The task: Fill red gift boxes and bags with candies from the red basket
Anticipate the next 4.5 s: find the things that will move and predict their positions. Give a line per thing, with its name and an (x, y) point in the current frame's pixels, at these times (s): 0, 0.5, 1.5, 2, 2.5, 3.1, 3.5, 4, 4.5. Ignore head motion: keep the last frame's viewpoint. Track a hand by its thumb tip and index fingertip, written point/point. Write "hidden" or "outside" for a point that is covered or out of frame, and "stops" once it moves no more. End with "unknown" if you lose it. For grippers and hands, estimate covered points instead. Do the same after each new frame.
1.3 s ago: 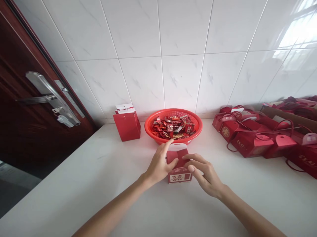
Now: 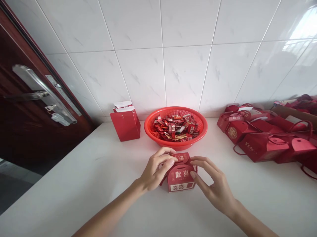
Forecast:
red gift box with cord handles: (180, 174) (182, 172) (179, 175) (180, 185) (181, 191) (184, 190) (189, 192) (210, 175) (313, 185)
left hand: (173, 158)/(180, 162) (179, 168)/(179, 164) (165, 166)/(169, 157) (172, 163)/(180, 148) (178, 168)/(178, 147) (183, 171)/(181, 169) (183, 167)/(184, 163) (182, 174)/(184, 168) (188, 185)/(192, 186)
right hand: (193, 171)/(189, 165) (195, 161)/(190, 159) (191, 169)/(183, 165) (188, 158)/(184, 157) (177, 162)/(173, 150) (182, 173)/(177, 162) (185, 162)/(180, 146) (216, 147)/(204, 141) outside

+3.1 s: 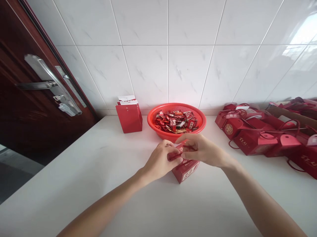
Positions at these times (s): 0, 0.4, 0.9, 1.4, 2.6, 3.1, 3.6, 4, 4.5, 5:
red gift box with cord handles: (184, 165) (188, 162) (204, 156) (288, 168) hidden (279, 150) stops
red box with oval window: (129, 118) (129, 118) (129, 118) (129, 118) (129, 118) (129, 118) (131, 119) (130, 121) (128, 134) (180, 151)
left hand: (182, 157)/(181, 156) (183, 154)/(184, 151) (181, 160)/(183, 156) (187, 170)/(190, 171) (185, 170)/(189, 174) (185, 174)/(190, 176) (132, 106)/(134, 102) (131, 107)/(132, 112) (109, 121)/(111, 122) (170, 137)/(175, 141)
right hand: (182, 157)/(178, 148) (186, 145)/(182, 134) (213, 137)/(202, 133) (305, 138)/(301, 132) unknown

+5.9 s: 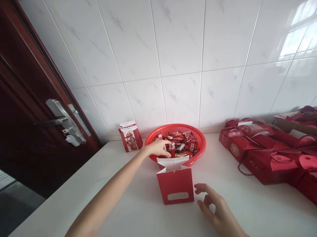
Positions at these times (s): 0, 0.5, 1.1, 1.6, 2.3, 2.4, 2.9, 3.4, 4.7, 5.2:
square red snack packet: hidden hidden hidden hidden (176, 135) (176, 133) (180, 132) (192, 128) (187, 131) (187, 130)
gold snack packet: hidden (175, 156) (175, 156) (175, 156) (175, 156) (175, 156) (175, 156) hidden (167, 134) (176, 140)
red and white wrapped candy: hidden hidden (172, 131) (175, 131) (190, 137) (190, 139) hidden hidden hidden hidden
left hand: (169, 157)/(172, 149) (174, 137)/(176, 136) (174, 135)/(175, 132) (169, 137)/(174, 128) (168, 130)/(169, 133) (167, 129)/(167, 132) (174, 139)/(177, 139) (179, 158)/(183, 157) (167, 131)/(169, 132) (172, 135)/(176, 135)
right hand: (200, 200)/(193, 190) (203, 197)/(196, 190) (199, 167)/(196, 164) (177, 129)/(179, 132) (188, 129)/(189, 130) (186, 132)/(188, 131) (183, 131)/(187, 130) (192, 129)/(198, 129) (188, 131)/(193, 129) (188, 130)/(194, 128)

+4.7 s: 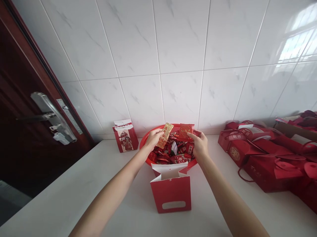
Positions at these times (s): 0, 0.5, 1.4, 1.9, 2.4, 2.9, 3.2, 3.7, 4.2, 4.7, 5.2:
square red snack packet: (186, 132) (187, 132) (185, 133) (184, 132) (184, 132) (183, 133) (183, 133) (183, 134) (182, 134) (181, 135) (180, 136)
gold snack packet: (165, 136) (174, 142) (182, 154) stops
orange-red wrapped candy: hidden hidden hidden hidden hidden hidden hidden hidden (166, 153) (166, 140) (164, 142)
left hand: (165, 132)/(167, 132) (170, 137)/(174, 136) (168, 157)/(167, 152) (166, 153)/(166, 150) (164, 148)/(165, 146) (164, 137)/(162, 144) (163, 136)/(165, 138) (161, 158)/(166, 155) (163, 157)/(167, 156) (166, 142)/(168, 142) (164, 141)/(166, 143)
right hand: (188, 132)/(193, 130) (188, 132)/(193, 130) (187, 132)/(191, 130) (185, 133)/(189, 131) (186, 134)/(189, 131) (185, 134)/(189, 131) (185, 134)/(189, 132) (185, 134)/(188, 131) (184, 134)/(187, 131) (183, 134)/(186, 132) (181, 135)/(185, 134)

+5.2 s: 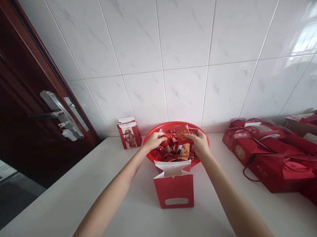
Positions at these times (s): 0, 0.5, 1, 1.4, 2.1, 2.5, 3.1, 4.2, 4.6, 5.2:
orange-red wrapped candy: (166, 140) (167, 140) (176, 136) (178, 135) (181, 134) stops
dark red wrapped candy: hidden hidden hidden hidden hidden hidden hidden (163, 131) (165, 135) (165, 138)
left hand: (167, 139)/(169, 140) (166, 137)/(168, 140) (176, 135)/(177, 138) (177, 138)/(180, 133) (168, 166)/(169, 162) (164, 163)/(166, 161) (165, 165)/(166, 161) (168, 135)/(169, 131) (171, 139)/(171, 136) (168, 138)/(171, 138)

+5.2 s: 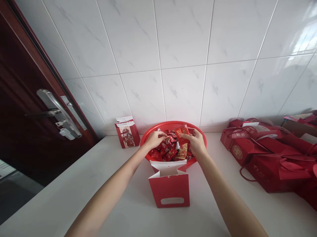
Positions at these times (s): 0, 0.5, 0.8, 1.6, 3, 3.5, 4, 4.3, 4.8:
square red snack packet: (183, 134) (183, 134) (183, 135) (172, 133) (178, 136) (179, 135) (180, 135) (179, 135) (167, 140)
dark red wrapped candy: (162, 137) (166, 140) (166, 141) (154, 137) (157, 166) (161, 170) (165, 175) hidden hidden
left hand: (165, 137)/(168, 138) (168, 144)/(171, 139) (169, 145)/(169, 145) (163, 135)/(163, 130) (164, 165)/(171, 167) (166, 166)/(178, 170) (164, 168)/(179, 171) (162, 165)/(178, 166) (166, 143)/(168, 133)
right hand: (180, 134)/(185, 131) (179, 134)/(185, 132) (179, 134)/(184, 132) (166, 136)/(171, 126) (174, 136)/(178, 127) (175, 136)/(179, 127) (176, 135)/(180, 126) (176, 136)/(179, 127) (164, 142)/(168, 130)

